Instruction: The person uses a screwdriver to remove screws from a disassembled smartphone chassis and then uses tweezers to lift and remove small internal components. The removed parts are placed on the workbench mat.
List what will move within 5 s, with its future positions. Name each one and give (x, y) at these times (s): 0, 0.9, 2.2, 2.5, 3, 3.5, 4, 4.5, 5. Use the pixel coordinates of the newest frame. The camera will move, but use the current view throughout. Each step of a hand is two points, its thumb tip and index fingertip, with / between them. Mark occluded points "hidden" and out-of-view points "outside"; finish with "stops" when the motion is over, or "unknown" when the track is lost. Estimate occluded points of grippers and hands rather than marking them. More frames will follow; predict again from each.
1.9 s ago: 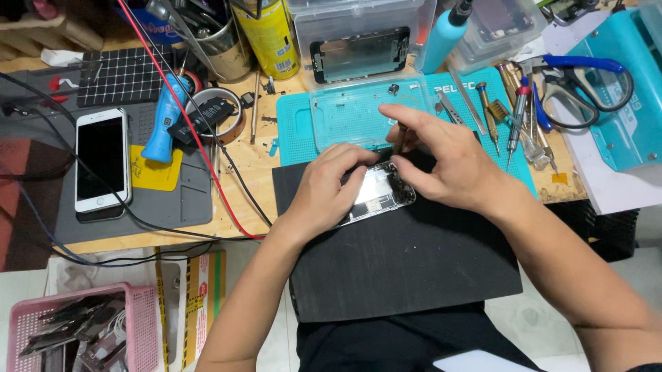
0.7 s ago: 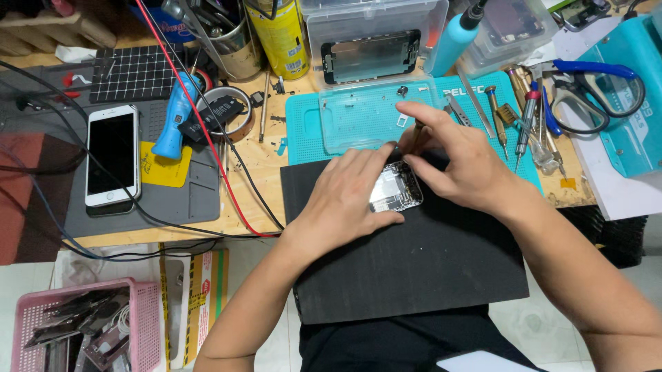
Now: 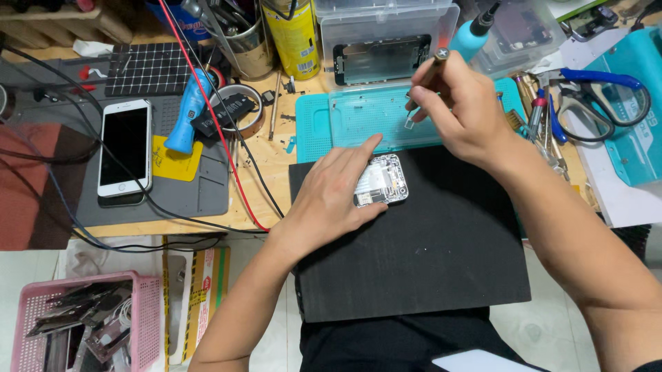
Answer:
opened smartphone chassis: (370, 182) (393, 181) stops
brass precision screwdriver: (425, 83) (454, 136) (433, 134) (428, 139) (428, 139) (429, 138) (428, 139) (430, 136) (431, 132)
left hand: (379, 210)/(377, 133) (410, 209)/(418, 135) (410, 209)/(413, 137) stops
right hand: (419, 88)/(421, 79) (443, 149)/(460, 101) (424, 151)/(418, 110) (423, 156)/(414, 109) (423, 158)/(417, 107) (417, 160)/(419, 105) (418, 158)/(417, 106) (418, 153)/(418, 100) (419, 153)/(418, 98)

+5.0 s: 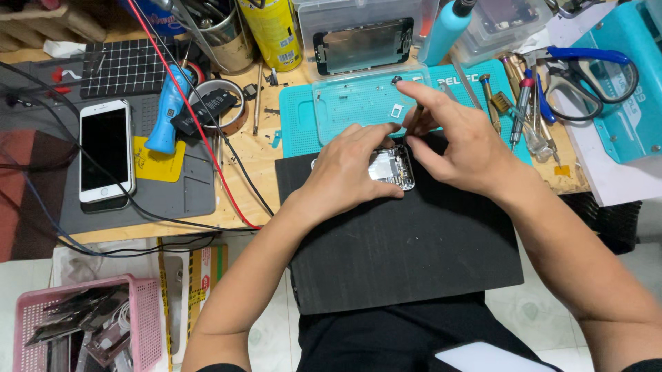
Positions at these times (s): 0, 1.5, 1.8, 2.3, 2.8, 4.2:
opened smartphone chassis: (376, 169) (390, 184) (390, 191) (393, 204) (388, 203) (389, 192)
brass precision screwdriver: (417, 118) (431, 132) (434, 140) (461, 121) (429, 95) (431, 154)
left hand: (398, 195)/(395, 126) (413, 207)/(407, 142) (414, 215)/(406, 153) (413, 229)/(410, 169) (412, 229)/(406, 165) (409, 215)/(401, 168)
right hand: (406, 140)/(402, 82) (418, 151)/(424, 91) (423, 159)/(428, 102) (445, 136)/(454, 113) (419, 106)/(430, 96) (415, 165)/(424, 130)

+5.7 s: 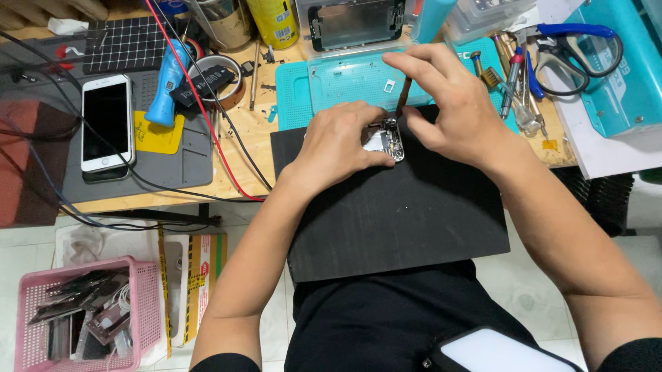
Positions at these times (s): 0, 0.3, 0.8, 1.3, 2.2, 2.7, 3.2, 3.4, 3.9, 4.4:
brass precision screwdriver: (403, 96) (406, 94) (407, 93) (409, 72) (411, 63) (420, 78) (414, 83) (411, 85) (396, 90) (399, 87)
left hand: (392, 163)/(382, 119) (391, 163)/(383, 115) (389, 162)/(383, 115) (368, 156)/(352, 116) (385, 158)/(374, 109) (398, 158)/(388, 107) (396, 158)/(387, 107) (395, 160)/(384, 109) stops
right hand: (404, 110)/(390, 57) (402, 108)/(393, 54) (399, 111)/(395, 52) (404, 91)/(412, 25) (404, 70)/(403, 52) (412, 90)/(417, 42) (402, 96)/(403, 52) (394, 100)/(398, 62) (394, 109)/(381, 60) (397, 107)/(384, 55)

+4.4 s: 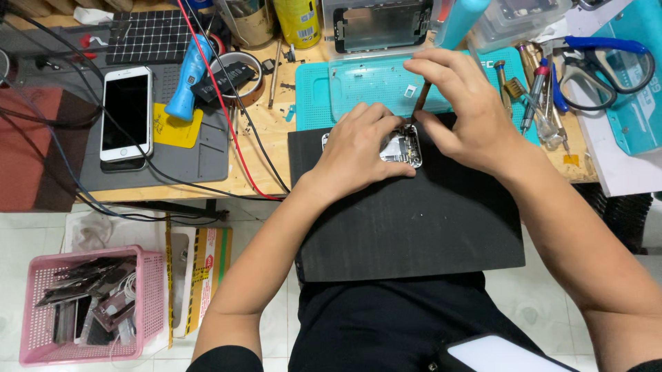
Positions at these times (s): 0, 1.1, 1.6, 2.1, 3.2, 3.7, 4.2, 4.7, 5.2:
opened smartphone chassis: (388, 148) (386, 147) (386, 148) (375, 146) (388, 132) (386, 128) (393, 135) (396, 146) (398, 151)
brass precision screwdriver: (422, 98) (425, 98) (425, 97) (432, 59) (467, 118) (469, 127) stops
left hand: (409, 173)/(400, 123) (409, 173)/(400, 124) (408, 173)/(401, 122) (381, 174)/(375, 123) (392, 163)/(384, 105) (381, 105)/(383, 90) (379, 117)/(377, 114) (378, 126)/(386, 96) (379, 133)/(390, 96)
right hand: (418, 118)/(411, 65) (416, 116)/(417, 60) (414, 118)/(415, 55) (418, 73)/(424, 40) (461, 123)/(471, 95) (474, 97)/(477, 85) (470, 101)/(478, 86) (461, 108)/(472, 102) (465, 99)/(473, 94)

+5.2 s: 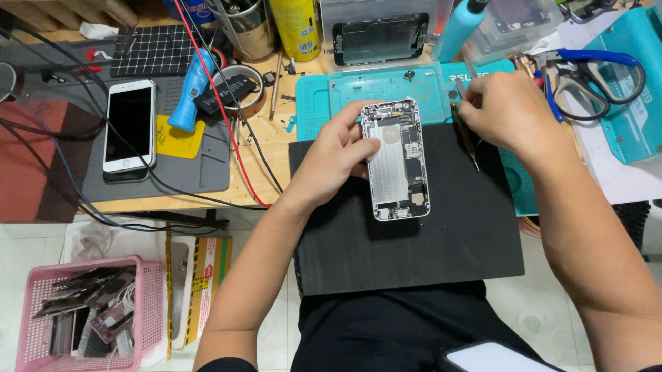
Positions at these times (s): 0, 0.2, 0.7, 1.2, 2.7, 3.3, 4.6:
opened smartphone chassis: (396, 160) (392, 159) (383, 142) (406, 146) (386, 139) stops
brass precision screwdriver: (465, 136) (465, 136) (470, 136) (427, 111) (352, 127) (346, 130) (357, 108)
left hand: (377, 143)/(387, 107) (374, 143)/(382, 109) (378, 170)/(352, 88) (388, 186)/(364, 116) (370, 161)/(351, 113) (367, 164)/(351, 118) (366, 165)/(349, 121)
right hand: (462, 108)/(469, 103) (461, 107)/(468, 98) (460, 111)/(470, 109) (426, 122)/(436, 73) (362, 146)/(336, 110) (365, 147)/(333, 111) (369, 131)/(360, 62)

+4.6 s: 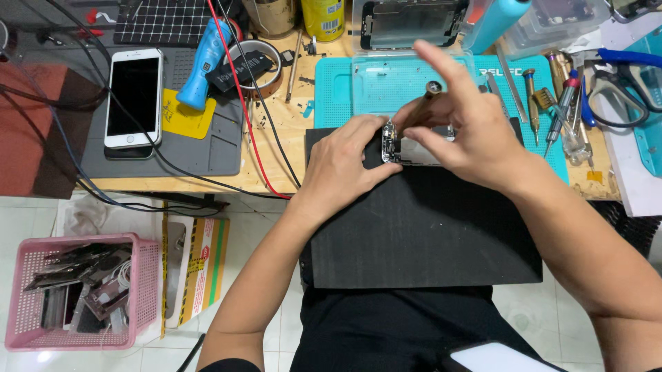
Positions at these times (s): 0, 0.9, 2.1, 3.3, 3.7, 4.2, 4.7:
opened smartphone chassis: (424, 146) (439, 151) (450, 151) (445, 156) (441, 148) (431, 147) (429, 148)
brass precision screwdriver: (416, 111) (504, 38) (524, 82) (540, 105) stops
curved metal tweezers: (496, 96) (496, 96) (496, 96) (440, 139) (451, 150) (448, 159) (447, 160)
left hand: (398, 168)/(384, 118) (403, 178)/(392, 121) (412, 180)/(411, 119) (411, 150)/(416, 132) (416, 182)/(413, 121) (414, 175)/(412, 120) (412, 176)/(412, 120)
right hand: (411, 133)/(415, 57) (487, 33)/(490, 33) (509, 94)/(526, 83) (445, 148)/(433, 128) (441, 162)/(443, 146) (436, 169)/(437, 154) (435, 170)/(436, 158)

